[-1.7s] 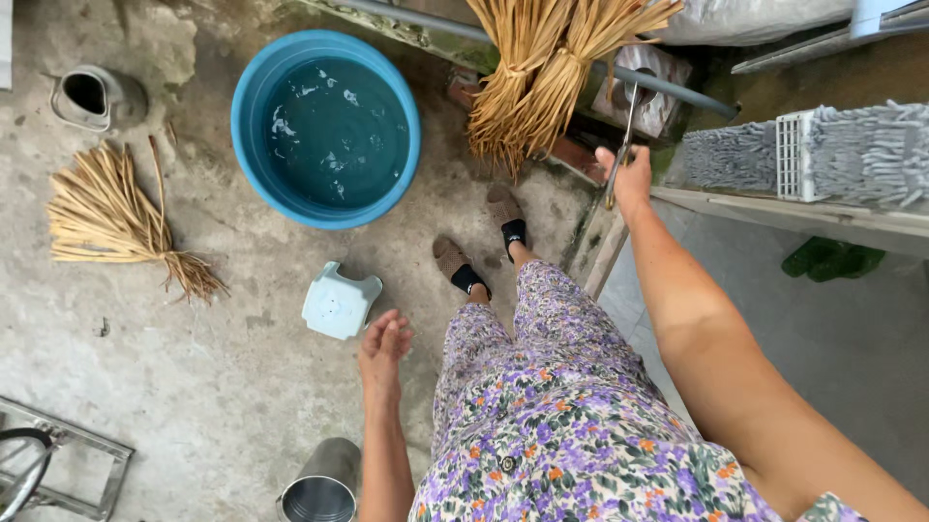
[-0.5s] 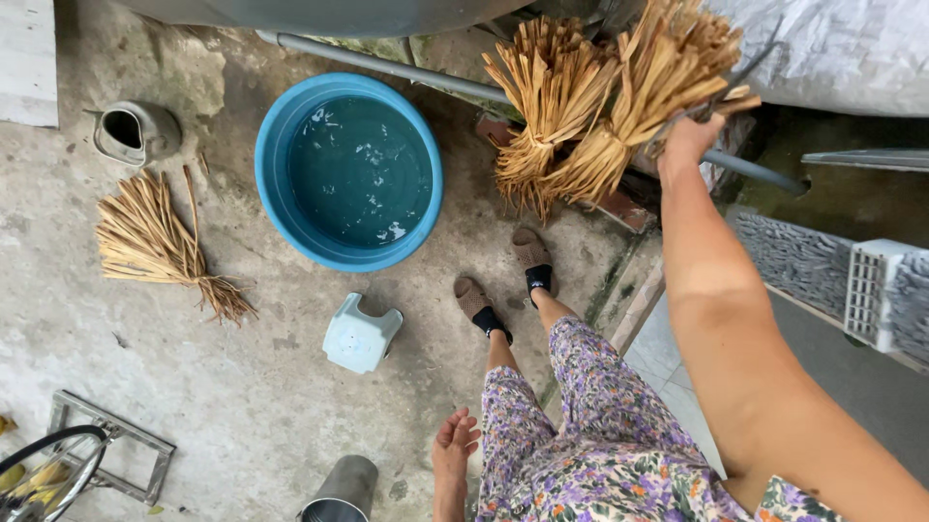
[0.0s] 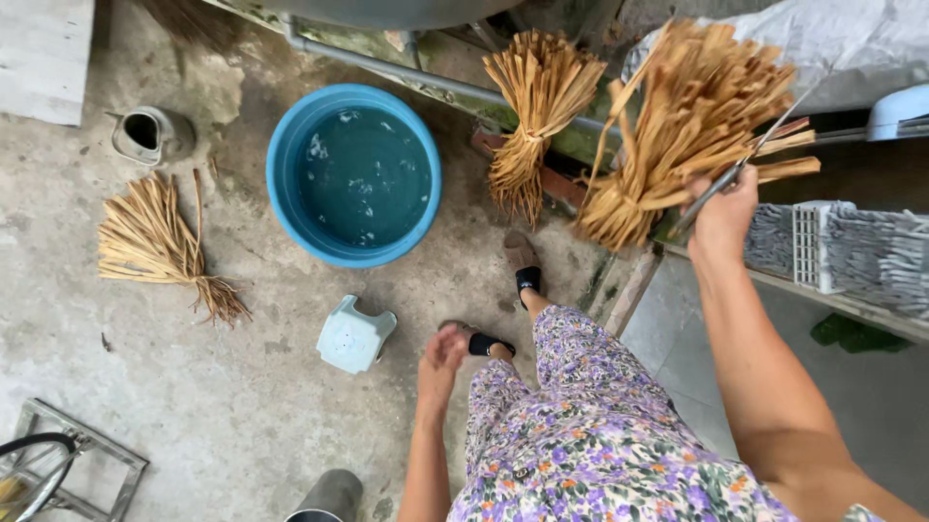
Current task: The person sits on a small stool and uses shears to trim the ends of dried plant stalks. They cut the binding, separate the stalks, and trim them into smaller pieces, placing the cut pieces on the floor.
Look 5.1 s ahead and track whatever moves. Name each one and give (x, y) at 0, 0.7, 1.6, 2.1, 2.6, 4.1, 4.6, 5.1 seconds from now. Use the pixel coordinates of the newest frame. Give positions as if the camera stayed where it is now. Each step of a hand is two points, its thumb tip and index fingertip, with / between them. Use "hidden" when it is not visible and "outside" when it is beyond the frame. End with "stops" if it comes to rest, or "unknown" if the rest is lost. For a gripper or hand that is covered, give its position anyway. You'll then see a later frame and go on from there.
metal shears: (745, 160) (342, 432) (299, 267) (267, 244) (187, 257) (210, 292) (216, 283) (118, 255)
thick bundle of dried stalks: (679, 130) (325, 391) outside outside (47, 506) (157, 417) (127, 424) (107, 417)
fan-shaped bundle of pale dried stalks: (160, 246) (160, 246) (160, 246) (160, 246) (160, 246) (160, 246) (163, 252) (113, 246)
dried stalk binding strand: hidden hidden outside outside (55, 486) (182, 388) (157, 398) (121, 409)
left hand: (462, 340)/(455, 323) (403, 420)/(388, 394) outside outside outside/(48, 513) (176, 406)/(173, 420) (143, 422)/(142, 431) (115, 411)/(106, 423)
right hand: (691, 173)/(716, 161) (344, 468)/(338, 433) (293, 288)/(289, 265) (264, 267)/(265, 248) (180, 273)/(192, 263) (215, 303)/(214, 286) (220, 292)/(215, 297) (128, 260)/(112, 256)

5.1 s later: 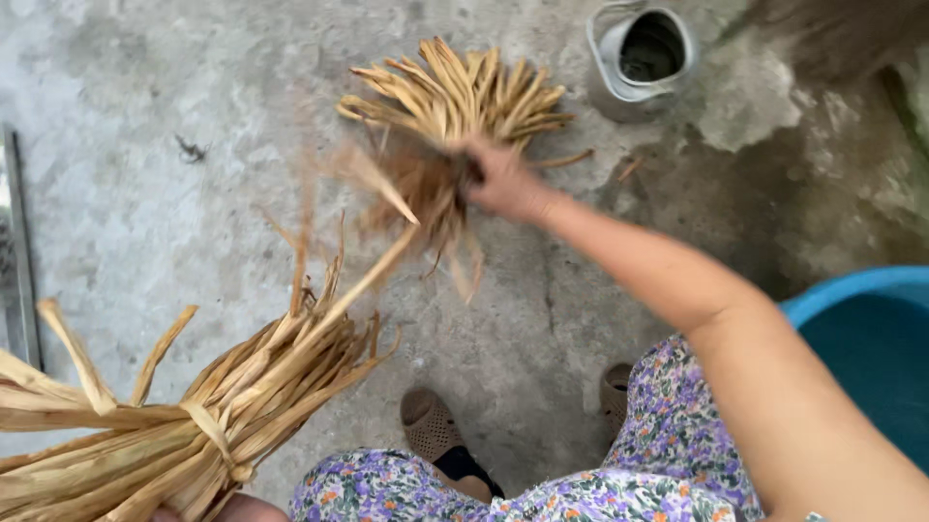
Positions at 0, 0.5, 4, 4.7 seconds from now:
metal shears: (464, 164) (866, 61) (777, 104) (539, 340)
thick bundle of dried stalks: (174, 428) (260, 350) (239, 350) (408, 315)
fan-shaped bundle of pale dried stalks: (443, 130) (674, 154) hidden hidden
dried stalk binding strand: (215, 438) (331, 354) hidden (465, 394)
left hand: (211, 449)/(157, 437) (281, 387)/(223, 367) (291, 417)/(253, 387) (416, 380)/(387, 337)
right hand: (465, 182)/(458, 156) outside/(904, 34) (762, 28)/(738, 36) (523, 349)/(499, 301)

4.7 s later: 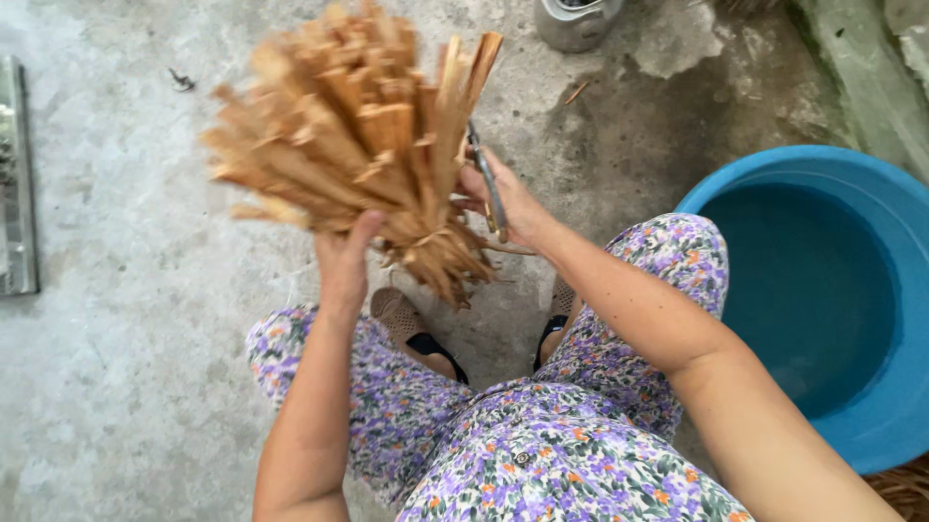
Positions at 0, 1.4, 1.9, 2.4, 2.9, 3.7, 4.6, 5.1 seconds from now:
metal shears: (485, 177) (494, 171) (454, 161) (469, 161) (463, 163) (458, 152) (454, 152) (435, 145)
thick bundle of dried stalks: (370, 152) (383, 183) (407, 195) (422, 191) (429, 200) (443, 194) (438, 179) (415, 185)
dried stalk binding strand: (424, 239) (390, 194) (384, 184) (395, 187) (407, 187) (371, 170) (404, 198) (381, 170)
left hand: (378, 213)/(354, 188) (361, 191)/(388, 163) (354, 183)/(377, 186) (420, 188)/(405, 175) (406, 186)/(399, 180) (386, 179)/(394, 189) (420, 207)/(431, 213) (385, 170)/(409, 175)
right hand: (468, 172)/(451, 152) (452, 172)/(461, 131) (430, 214)/(444, 137) (442, 206)/(458, 126) (448, 214)/(461, 144) (449, 202)/(459, 133) (458, 195)/(454, 133) (429, 183)/(435, 139)

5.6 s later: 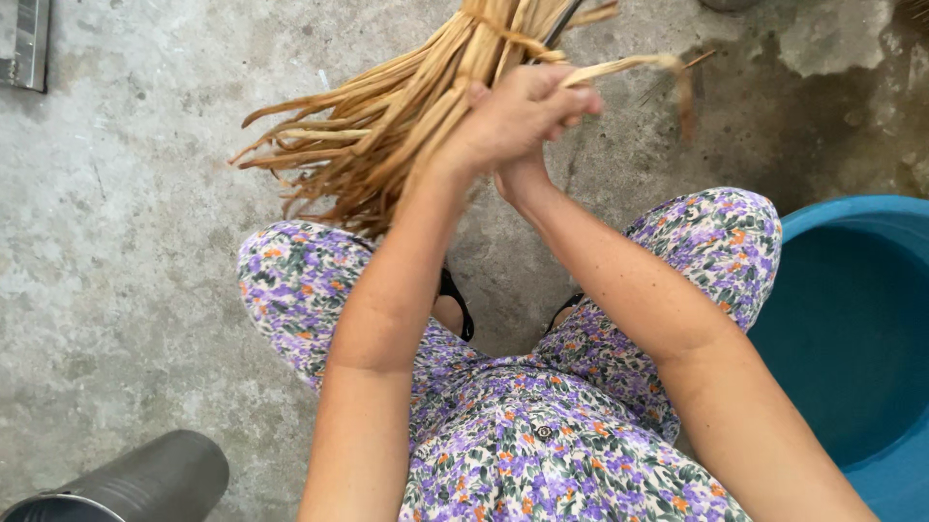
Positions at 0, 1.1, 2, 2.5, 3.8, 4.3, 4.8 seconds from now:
metal shears: (560, 26) (549, 188) (539, 211) (545, 200) (536, 215) (532, 223) (531, 216)
thick bundle of dried stalks: (414, 109) (438, 145) (397, 130) (385, 126) (383, 128) (394, 135) (383, 141)
dried stalk binding strand: (602, 68) (434, 94) (434, 94) (434, 94) (408, 81) (377, 68) (348, 56)
left hand: (589, 95)/(594, 112) (368, 51)/(389, 56) (417, 177)/(412, 175) (483, 127)/(479, 137) (433, 125)/(429, 87) (377, 49)/(361, 25) (439, 113)/(427, 97)
right hand: (472, 106)/(484, 111) (547, 205)/(576, 197) (538, 223)/(555, 212) (545, 213)/(561, 202) (535, 230)/(554, 217) (532, 239)/(547, 222) (530, 231)/(543, 212)

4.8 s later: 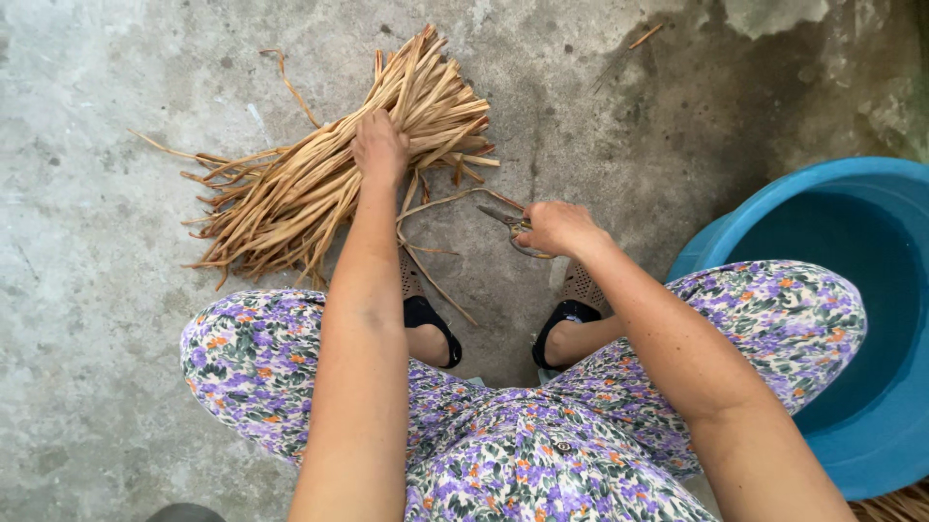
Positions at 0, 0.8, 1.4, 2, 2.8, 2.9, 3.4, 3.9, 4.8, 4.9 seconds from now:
metal shears: (515, 225) (655, 103) (705, 104) (735, 87) (633, 112) (617, 121) (628, 119) (608, 108) (636, 107) (606, 136)
thick bundle of dried stalks: (348, 167) (352, 203) stops
handful of dried stalks: hidden (534, 134) (562, 233) (540, 201) (504, 167) (508, 168) (501, 185) (494, 165) (498, 190) (473, 175)
left hand: (404, 127)/(389, 112) (544, 157)/(543, 143) (574, 237)/(585, 238) (559, 209)/(579, 176) (542, 193)/(536, 173) (551, 195)/(545, 174) (537, 183)/(537, 162) (528, 156)/(529, 141) (526, 178)/(531, 162) (505, 164)/(506, 150)
right hand: (517, 241)/(527, 219) (602, 124)/(613, 39) (643, 131)/(696, 40) (656, 97)/(710, 56) (563, 157)/(615, 99) (553, 166)/(609, 105) (561, 163)/(606, 112) (551, 146)/(597, 74) (572, 154)/(606, 92) (549, 174)/(584, 88)

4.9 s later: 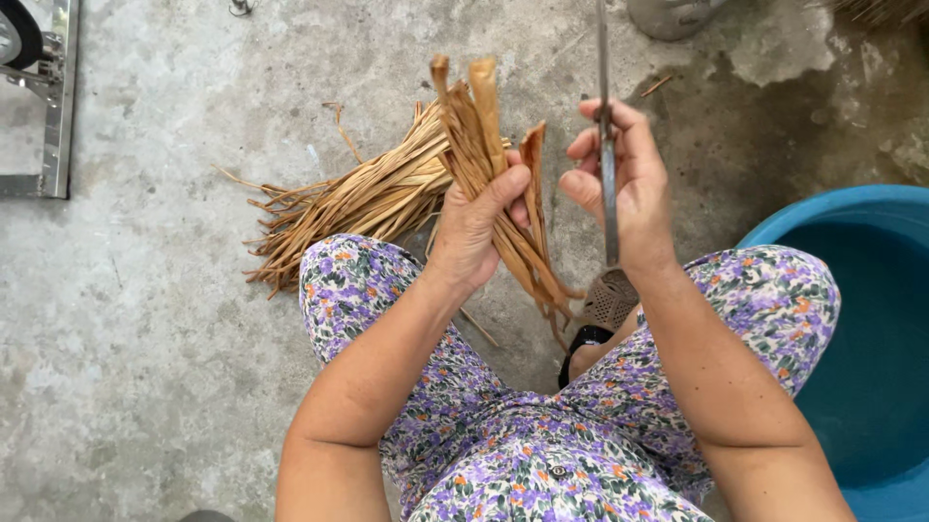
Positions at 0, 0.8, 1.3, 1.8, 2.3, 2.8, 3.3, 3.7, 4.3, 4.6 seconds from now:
metal shears: (607, 145) (535, 174) (568, 164) (608, 136) (646, 130) (690, 109) (671, 125) (668, 128) (543, 174) (540, 176)
handful of dried stalks: (491, 186) (471, 169) (477, 169) (504, 178) (537, 206) (478, 174) (524, 199) (522, 188) (474, 170) (471, 172)
left hand: (518, 175)/(521, 164) (499, 159)/(502, 149) (508, 165)/(508, 153) (535, 182)/(549, 177) (565, 206)/(573, 198) (505, 167)/(463, 106) (559, 208)/(552, 190) (560, 205)/(555, 181) (510, 165)/(510, 156) (507, 165)/(505, 151)
right hand: (556, 178)/(586, 107) (505, 235)/(540, 164) (525, 202)/(545, 160) (549, 177)/(575, 139) (576, 170)/(614, 123) (612, 160)/(647, 105) (592, 176)/(625, 112) (578, 177)/(613, 119) (514, 243)/(545, 157) (507, 239)/(540, 162)

